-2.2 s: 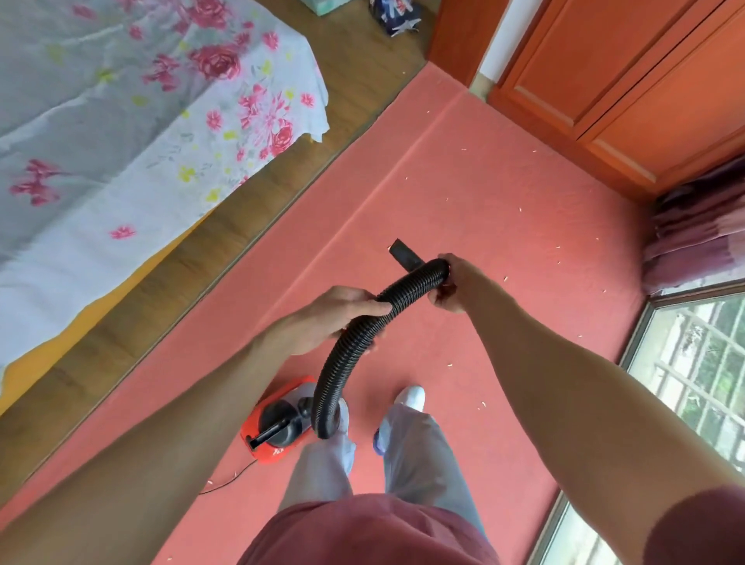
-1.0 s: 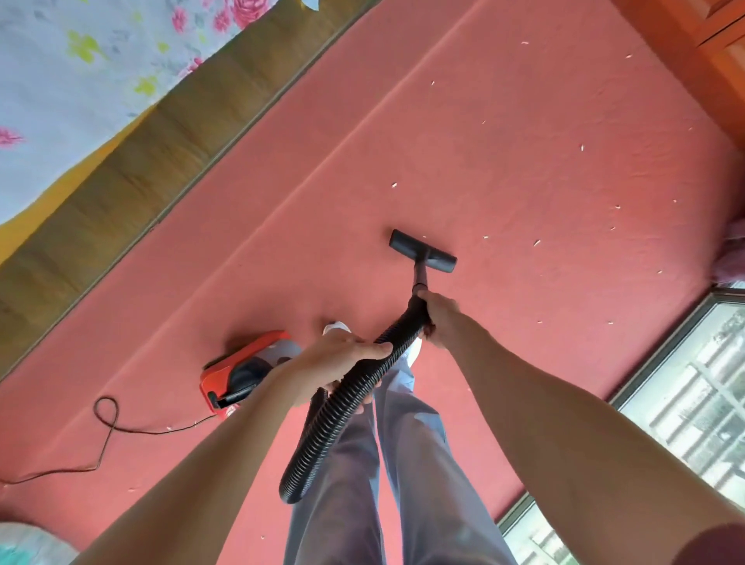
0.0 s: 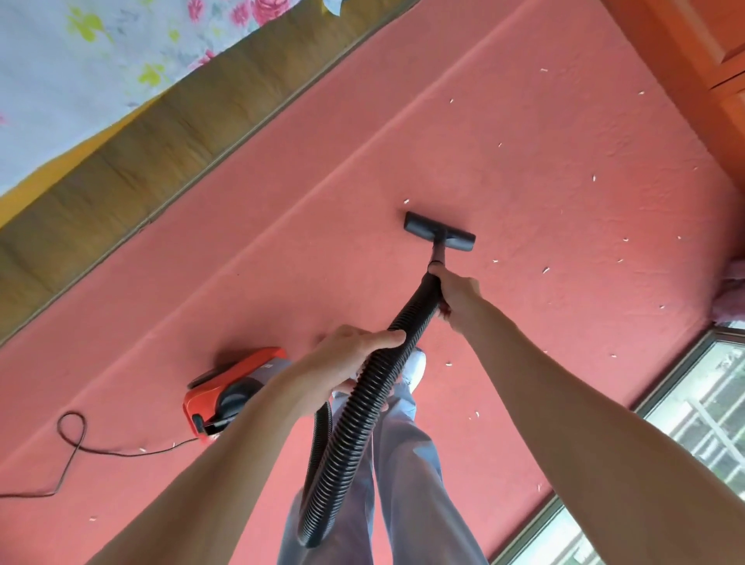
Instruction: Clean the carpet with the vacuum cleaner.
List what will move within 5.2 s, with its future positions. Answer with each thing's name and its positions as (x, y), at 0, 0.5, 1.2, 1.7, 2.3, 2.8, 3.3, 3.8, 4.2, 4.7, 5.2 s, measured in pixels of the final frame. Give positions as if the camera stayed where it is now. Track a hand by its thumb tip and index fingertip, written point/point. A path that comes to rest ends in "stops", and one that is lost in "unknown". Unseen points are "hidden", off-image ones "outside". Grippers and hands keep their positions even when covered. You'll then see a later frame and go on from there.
black vacuum hose with wand and floor nozzle: (430, 289) (406, 266) (415, 297) (513, 331) (568, 310) (570, 293) (533, 313) (529, 327) (569, 360) (546, 495) (460, 551)
left hand: (407, 340)/(401, 364) (389, 304)/(381, 332) (389, 337)/(377, 361) (489, 354)/(456, 373) (561, 344)/(529, 360) (566, 325)/(542, 345) (545, 347)/(522, 368) (535, 356)/(499, 380) (571, 381)/(531, 395) outside outside
right hand: (425, 270)/(432, 282) (403, 246)/(411, 260) (408, 283)/(408, 295) (501, 316)/(488, 324) (555, 296)/(544, 307) (554, 283)/(541, 296) (515, 301)/(504, 310) (518, 313)/(503, 320) (551, 336)/(536, 344) (530, 444)/(522, 456) (458, 493)/(453, 506)

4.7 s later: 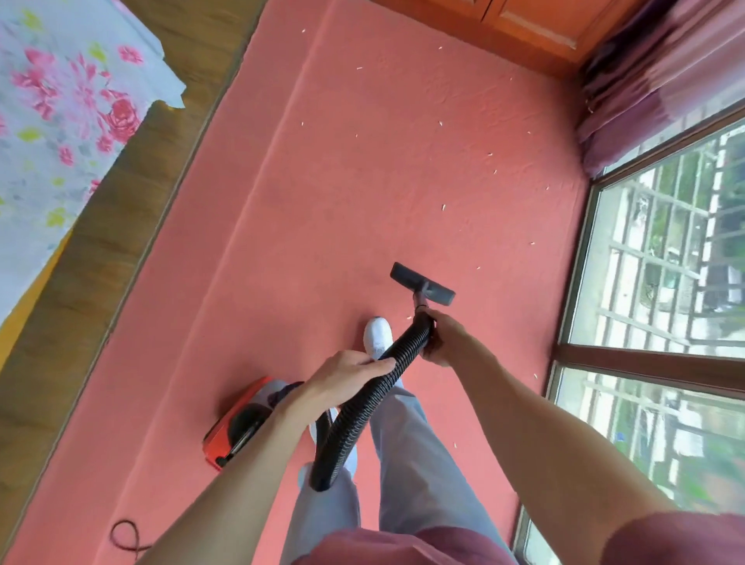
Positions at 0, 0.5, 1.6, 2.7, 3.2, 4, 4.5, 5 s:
black vacuum hose with wand and floor nozzle: (420, 326) (400, 399) (422, 413) (473, 445) (467, 448) (473, 442) (514, 403) (561, 380)
left hand: (396, 360)/(383, 387) (368, 438)/(359, 465) (403, 463)/(394, 485) (455, 485)/(448, 491) (463, 496)/(454, 492) (449, 486)/(446, 477) (501, 411)/(486, 417) (547, 390)/(532, 394)
right hand: (420, 311)/(416, 320) (402, 375)/(402, 386) (421, 385)/(421, 393) (471, 425)/(460, 434) (464, 427)/(452, 432) (471, 426)/(461, 427) (513, 396)/(506, 393) (550, 381)/(545, 374)

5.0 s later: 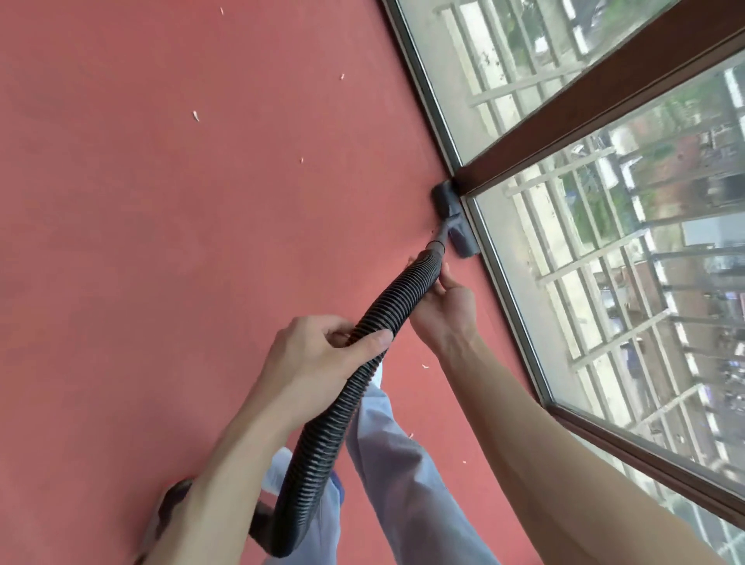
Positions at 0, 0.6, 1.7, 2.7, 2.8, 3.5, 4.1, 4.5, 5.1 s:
black vacuum hose with wand and floor nozzle: (427, 264) (411, 237) outside (605, 362) (550, 320) (327, 145) (296, 155) (313, 207) (310, 22)
left hand: (389, 327)/(378, 345) (360, 308)/(357, 313) unknown
right hand: (432, 261)/(417, 259) (409, 242)/(394, 247) (245, 463)/(229, 468) (458, 258)/(462, 279) (438, 240)/(450, 260) (320, 152)/(322, 172) (296, 165)/(307, 182) (318, 216)/(321, 229) (315, 39)/(308, 60)

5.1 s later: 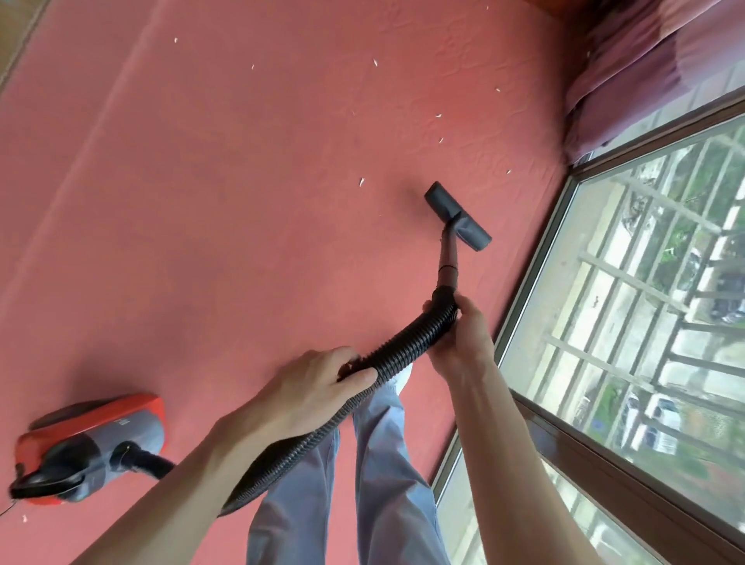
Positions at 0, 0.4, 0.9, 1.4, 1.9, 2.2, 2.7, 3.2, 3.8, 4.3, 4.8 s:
black vacuum hose with wand and floor nozzle: (442, 308) (442, 321) (439, 322) (372, 304) (332, 292) (327, 306) (330, 301) (372, 319) (549, 218) outside (548, 114)
red and grey vacuum cleaner canister: (87, 452) (87, 452) (87, 452) (87, 452) (87, 452) (87, 452) (87, 452) (87, 452) (87, 452) (244, 353) (246, 312)
left hand: (375, 367)/(350, 385) (401, 361)/(377, 385) (404, 372)/(378, 395) (336, 379)/(321, 399) (298, 355)/(301, 392) (293, 389)/(295, 409) (295, 368)/(298, 378) (322, 428)/(305, 440) (417, 388)/(376, 360) outside/(510, 63) (545, 85)/(501, 149)
right hand: (445, 297)/(432, 297) (445, 313)/(435, 322) (441, 314)/(434, 322) (372, 290)/(373, 307) (334, 270)/(345, 285) (335, 290)/(340, 308) (336, 284)/(343, 295) (379, 297)/(365, 308) (525, 190)/(497, 209) outside/(588, 11) (527, 126)/(520, 135)

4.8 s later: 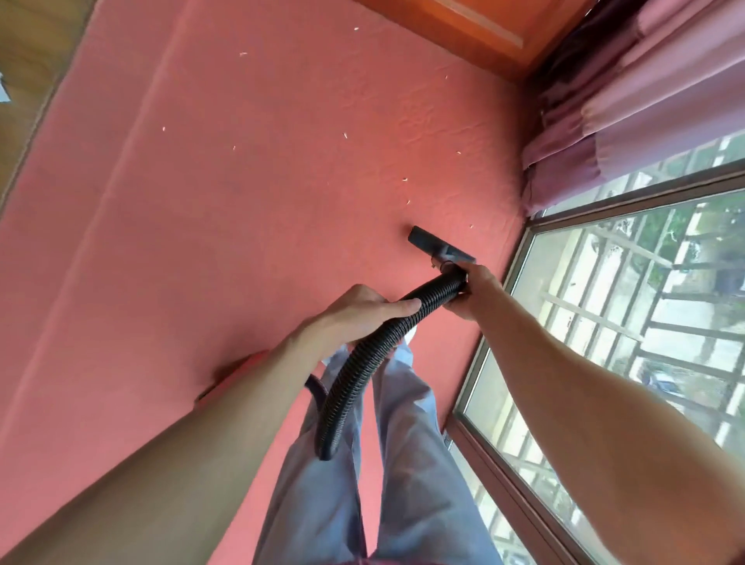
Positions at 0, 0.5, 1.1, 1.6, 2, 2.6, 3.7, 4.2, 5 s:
black vacuum hose with wand and floor nozzle: (451, 281) (455, 254) (461, 248) (435, 261) (406, 257) (401, 247) (329, 247) (317, 235) (307, 176)
left hand: (424, 305)/(404, 332) (439, 269)/(418, 298) (447, 274)/(428, 297) (412, 312)/(409, 327) (391, 291)/(387, 312) (377, 284)/(381, 302) (322, 289)/(329, 300) (291, 279)/(302, 290) (285, 211)/(295, 221)
right hand: (447, 266)/(444, 268) (458, 245)/(450, 254) (463, 241)/(452, 250) (437, 249)/(431, 256) (407, 240)/(403, 255) (403, 233)/(395, 249) (325, 230)/(334, 240) (322, 223)/(333, 240) (314, 164)/(326, 176)

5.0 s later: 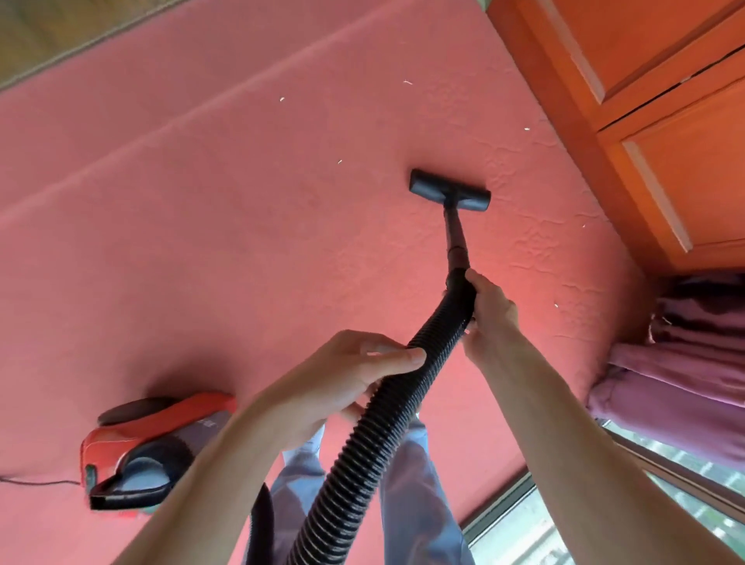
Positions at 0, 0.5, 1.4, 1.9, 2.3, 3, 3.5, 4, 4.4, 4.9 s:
black vacuum hose with wand and floor nozzle: (459, 296) (517, 249) (356, 319) (310, 300) (265, 307) (200, 160) outside (229, 37) (231, 11) (290, 34)
left hand: (427, 360)/(424, 371) (509, 327)/(494, 330) (317, 432)/(323, 432) (295, 429)/(300, 414) (219, 460)/(236, 447) (94, 234)/(153, 250) (72, 21)/(164, 62) (146, 92)/(179, 136) (73, 9)/(119, 88) (247, 78)/(243, 117)
right hand: (461, 273)/(457, 288) (511, 234)/(493, 251) (353, 296)/(351, 310) (310, 264)/(320, 272) (274, 274)/(287, 289) (226, 147)/(238, 165) (235, 1)/(236, 27) (250, 45)/(260, 79) (270, 41)/(276, 71) (304, 45)/(306, 62)

